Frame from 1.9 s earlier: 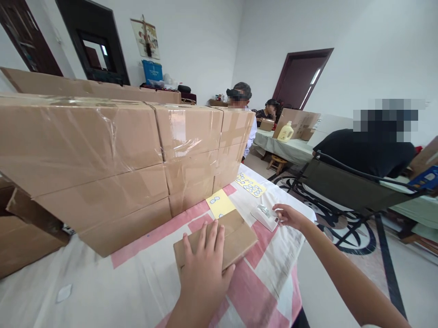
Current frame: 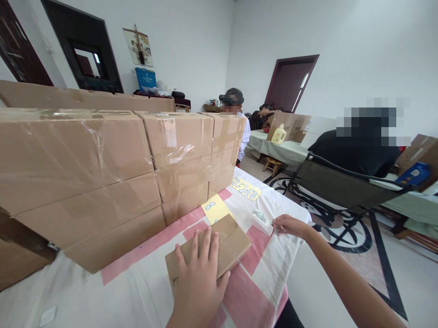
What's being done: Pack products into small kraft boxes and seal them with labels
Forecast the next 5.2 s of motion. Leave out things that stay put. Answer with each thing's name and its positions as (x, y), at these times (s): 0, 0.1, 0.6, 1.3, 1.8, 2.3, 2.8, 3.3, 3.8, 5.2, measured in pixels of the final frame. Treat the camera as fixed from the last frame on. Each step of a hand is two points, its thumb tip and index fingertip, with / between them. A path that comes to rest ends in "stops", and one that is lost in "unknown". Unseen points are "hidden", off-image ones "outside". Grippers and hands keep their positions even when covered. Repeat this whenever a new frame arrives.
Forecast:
right hand: (272, 221)/(280, 229) (273, 222)/(280, 230) (273, 222)/(281, 231) (272, 222)/(275, 230) (273, 224)/(273, 230) (274, 226)/(277, 233) (276, 231)/(281, 234) (274, 227)/(274, 234) (273, 228)/(278, 234) (276, 236)/(275, 239)

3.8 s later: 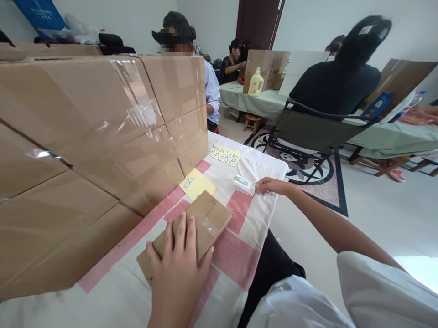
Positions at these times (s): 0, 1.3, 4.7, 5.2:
small taped kraft box: (188, 232) (190, 233) hidden (203, 214)

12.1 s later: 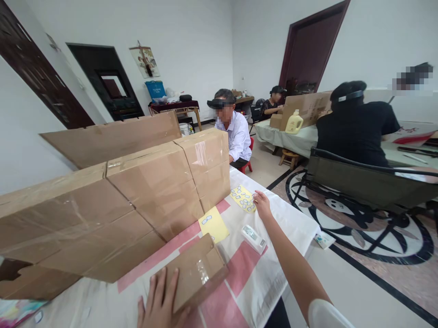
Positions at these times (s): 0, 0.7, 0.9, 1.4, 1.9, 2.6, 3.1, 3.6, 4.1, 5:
small taped kraft box: (192, 275) (174, 276) (168, 279) (169, 276) (177, 268) (176, 269) (182, 286) (182, 282) (180, 283) (299, 225)
small blue-edged label: hidden (208, 252) (200, 256) (191, 253) (191, 253) (193, 255) (210, 286) hidden hidden hidden
left hand: (184, 303)/(178, 273) (159, 313)/(140, 281) (155, 316)/(137, 284) (159, 315)/(138, 283) (161, 311)/(145, 279) (159, 311)/(145, 278) (214, 302)/(181, 279) (212, 301)/(195, 289) (206, 307)/(193, 296) (299, 260)/(311, 243)
right hand: (254, 196)/(256, 193) (207, 249)/(207, 243) (200, 253)/(200, 246) (192, 251)/(190, 243) (190, 256)/(191, 227) (192, 253)/(187, 235) (208, 281)/(209, 257) (214, 297)/(215, 275) (211, 302)/(212, 272) (304, 262)/(313, 245)

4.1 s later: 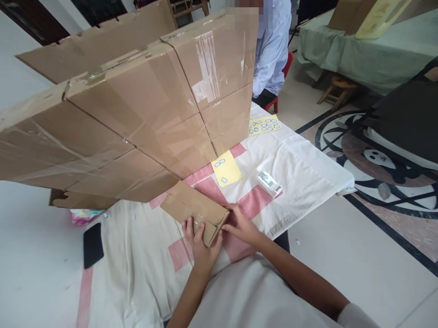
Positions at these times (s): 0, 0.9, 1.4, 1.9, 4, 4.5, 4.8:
small taped kraft box: (195, 211) (362, 174) (349, 153) hidden (300, 139) (261, 117) (244, 127)
long yellow sheet of labels: (264, 126) (264, 126) (264, 126) (270, 123) (234, 157) stops
left hand: (218, 230)/(205, 224) (325, 214)/(354, 202) (320, 187)/(333, 171) (279, 142)/(277, 133) (229, 195)/(230, 184) (206, 239)/(203, 225) (209, 240)/(205, 225)
right hand: (222, 227)/(224, 207) (328, 214)/(347, 200) unknown

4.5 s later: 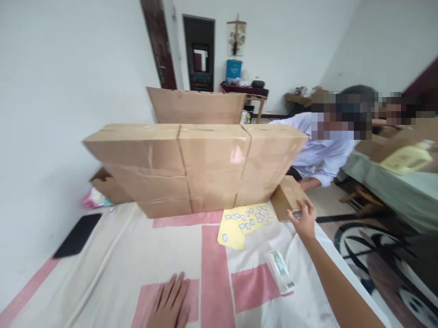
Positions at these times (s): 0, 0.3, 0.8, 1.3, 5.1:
small taped kraft box: (290, 199) (275, 202) (240, 211) hidden hidden
pink wet wipes pack: (96, 199) (96, 199) (89, 196) (96, 191) (195, 238)
open kraft box: (112, 186) (112, 186) (112, 186) (107, 178) (232, 287)
left hand: (182, 305)/(190, 282) (186, 310)/(191, 283) (102, 213)/(94, 198) (104, 202)/(97, 200) (97, 225)/(89, 229)

